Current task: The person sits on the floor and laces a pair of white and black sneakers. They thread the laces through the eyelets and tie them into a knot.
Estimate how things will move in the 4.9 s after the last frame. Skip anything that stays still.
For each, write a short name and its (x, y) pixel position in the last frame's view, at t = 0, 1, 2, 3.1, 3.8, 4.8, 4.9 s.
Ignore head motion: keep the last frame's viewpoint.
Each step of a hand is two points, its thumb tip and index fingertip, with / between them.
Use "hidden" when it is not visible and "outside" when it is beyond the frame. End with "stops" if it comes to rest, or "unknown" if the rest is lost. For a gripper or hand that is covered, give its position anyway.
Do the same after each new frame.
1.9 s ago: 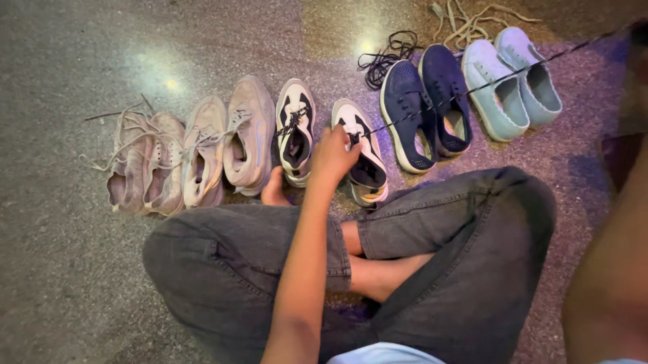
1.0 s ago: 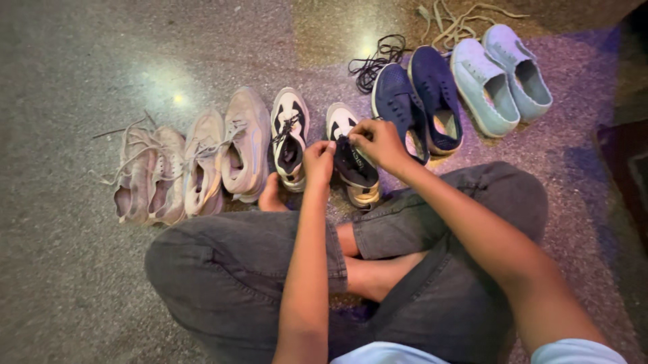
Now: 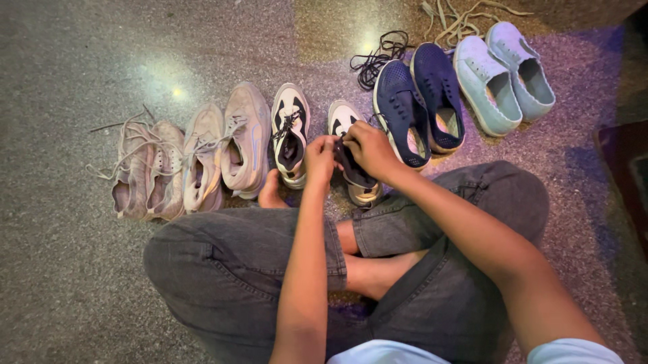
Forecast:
white and black sneaker: (353, 155) (356, 151) (358, 150) (370, 144) stops
black speckled shoelace: (341, 141) (317, 131) (336, 155) (357, 127) (365, 128) (367, 124) (368, 123)
left hand: (333, 140)/(340, 141) (256, 127)/(261, 123) (253, 175)/(259, 171) (336, 124)/(339, 115) (359, 128)/(359, 124) (369, 134)/(365, 131) (368, 134)/(364, 131)
right hand: (347, 144)/(350, 140) (351, 144)/(353, 133) (364, 140)/(377, 120) (376, 134)/(382, 123) (370, 132)/(374, 125) stops

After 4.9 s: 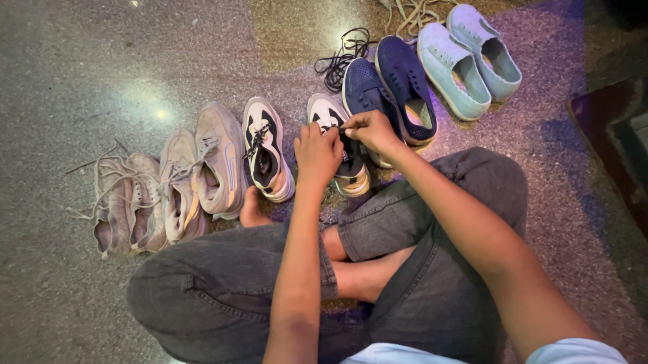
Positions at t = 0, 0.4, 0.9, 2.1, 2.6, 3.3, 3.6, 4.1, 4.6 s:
black speckled shoelace: (338, 128) (338, 128) (338, 128) (338, 130) (334, 136) (334, 133) (339, 126) (348, 126) (327, 138)
left hand: (339, 141)/(334, 138) (338, 141)/(333, 138) (339, 139)/(335, 135) (336, 139)/(334, 135) (334, 143)/(329, 141) (336, 139)/(332, 138) (340, 144)/(318, 131) (334, 142)/(323, 144) (322, 142)/(323, 143)
right hand: (348, 134)/(344, 129) (348, 133)/(344, 129) (346, 128)/(342, 130) (341, 134)/(340, 132) (336, 137)/(339, 137) (342, 131)/(341, 134) (360, 95)/(363, 97) (414, 57)/(416, 58) (335, 141)/(332, 133)

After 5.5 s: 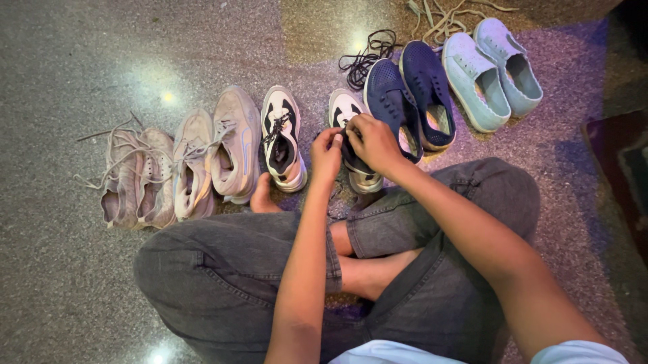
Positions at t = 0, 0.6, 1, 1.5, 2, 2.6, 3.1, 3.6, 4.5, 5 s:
black speckled shoelace: (343, 129) (336, 132) (341, 128) (358, 131) (358, 130) (360, 130) (359, 131) (358, 130) (360, 127) (353, 125)
left hand: (338, 137)/(341, 131) (310, 123)/(310, 118) (328, 109)/(327, 108) (352, 133)/(353, 130) (354, 134)/(349, 127) (350, 128)/(345, 130) (351, 132)/(347, 137) (355, 135)/(351, 136) (355, 133)/(353, 125) (349, 131)/(343, 129)
right hand: (349, 133)/(352, 129) (359, 143)/(361, 102) (355, 140)/(365, 124) (365, 136)/(365, 137) (365, 136)/(366, 135) (369, 131)/(367, 133) (367, 132)/(366, 135) (366, 132)/(365, 134) (362, 130)/(360, 133) (361, 129)/(357, 130)

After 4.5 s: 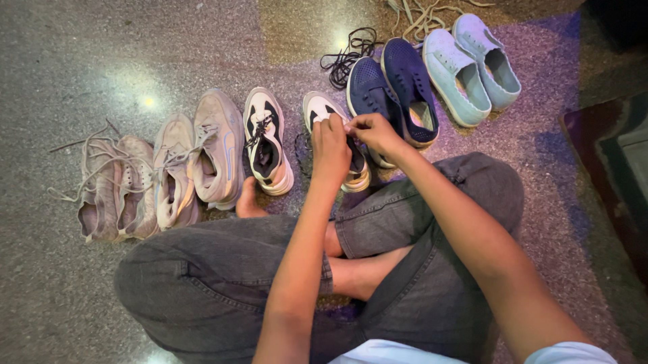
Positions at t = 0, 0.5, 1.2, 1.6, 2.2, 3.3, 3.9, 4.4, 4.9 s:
black speckled shoelace: (345, 126) (339, 125) (339, 130) stops
left hand: (340, 133)/(339, 126) (334, 131)/(329, 129) (335, 135)/(330, 129) (334, 133)/(329, 128) (335, 136)/(324, 124) (328, 142)/(325, 138) (332, 137)/(331, 133) stops
right hand: (347, 129)/(345, 132) (346, 128)/(343, 129) (348, 132)/(347, 133) (349, 131)/(346, 133) (343, 139)/(341, 133) (339, 141)/(337, 136) (345, 134)/(341, 134) stops

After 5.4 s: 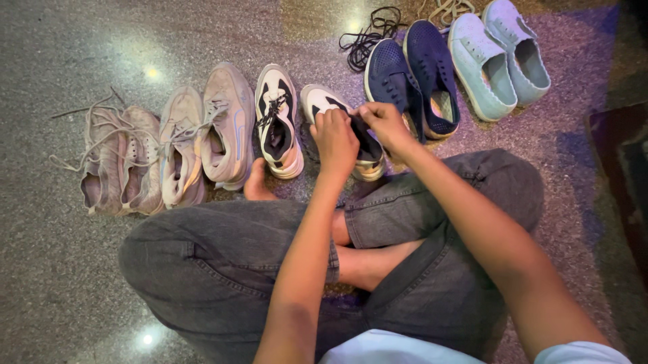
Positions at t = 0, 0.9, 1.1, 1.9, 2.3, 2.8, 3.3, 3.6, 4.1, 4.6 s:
black speckled shoelace: (353, 114) (374, 106) (364, 116) (345, 121) (345, 121) (345, 122) (345, 121) (345, 119) (335, 122) (347, 122)
left hand: (348, 121)/(345, 119) (348, 134)/(342, 131) (348, 131)/(344, 128) (346, 131)/(343, 126) (347, 130)/(344, 125) (348, 131)/(345, 124) (345, 130)/(345, 123) (340, 126)/(341, 123) (323, 111)/(327, 111) (335, 119)/(334, 117)
right hand: (358, 111)/(351, 114) (446, 48)/(444, 51) (396, 74)/(399, 72) (351, 128)/(355, 121) (350, 130)/(355, 123) (353, 129)/(357, 122) (353, 129)/(357, 122) (353, 131)/(353, 119) (362, 136)/(358, 99) (360, 127)/(360, 116)

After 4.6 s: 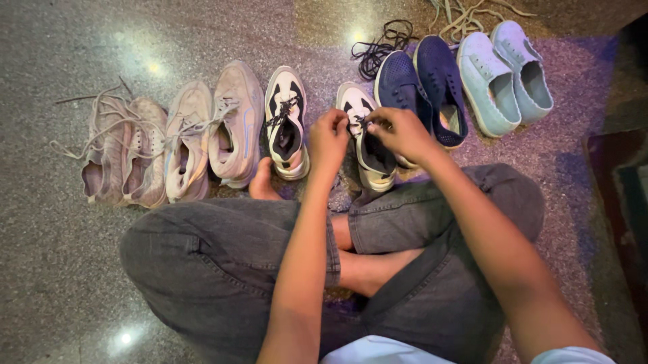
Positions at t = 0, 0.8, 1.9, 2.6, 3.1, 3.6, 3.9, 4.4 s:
left hand: (347, 119)/(346, 117) (373, 141)/(347, 117) (367, 136)/(351, 131) (365, 137)/(339, 127) (358, 140)/(347, 140) stops
right hand: (372, 129)/(372, 118) (372, 121)/(367, 118) (371, 116)/(371, 109) (370, 116)/(373, 109) (371, 116)/(374, 110) (369, 113)/(373, 107) (365, 112)/(371, 110) (360, 118)/(360, 114)

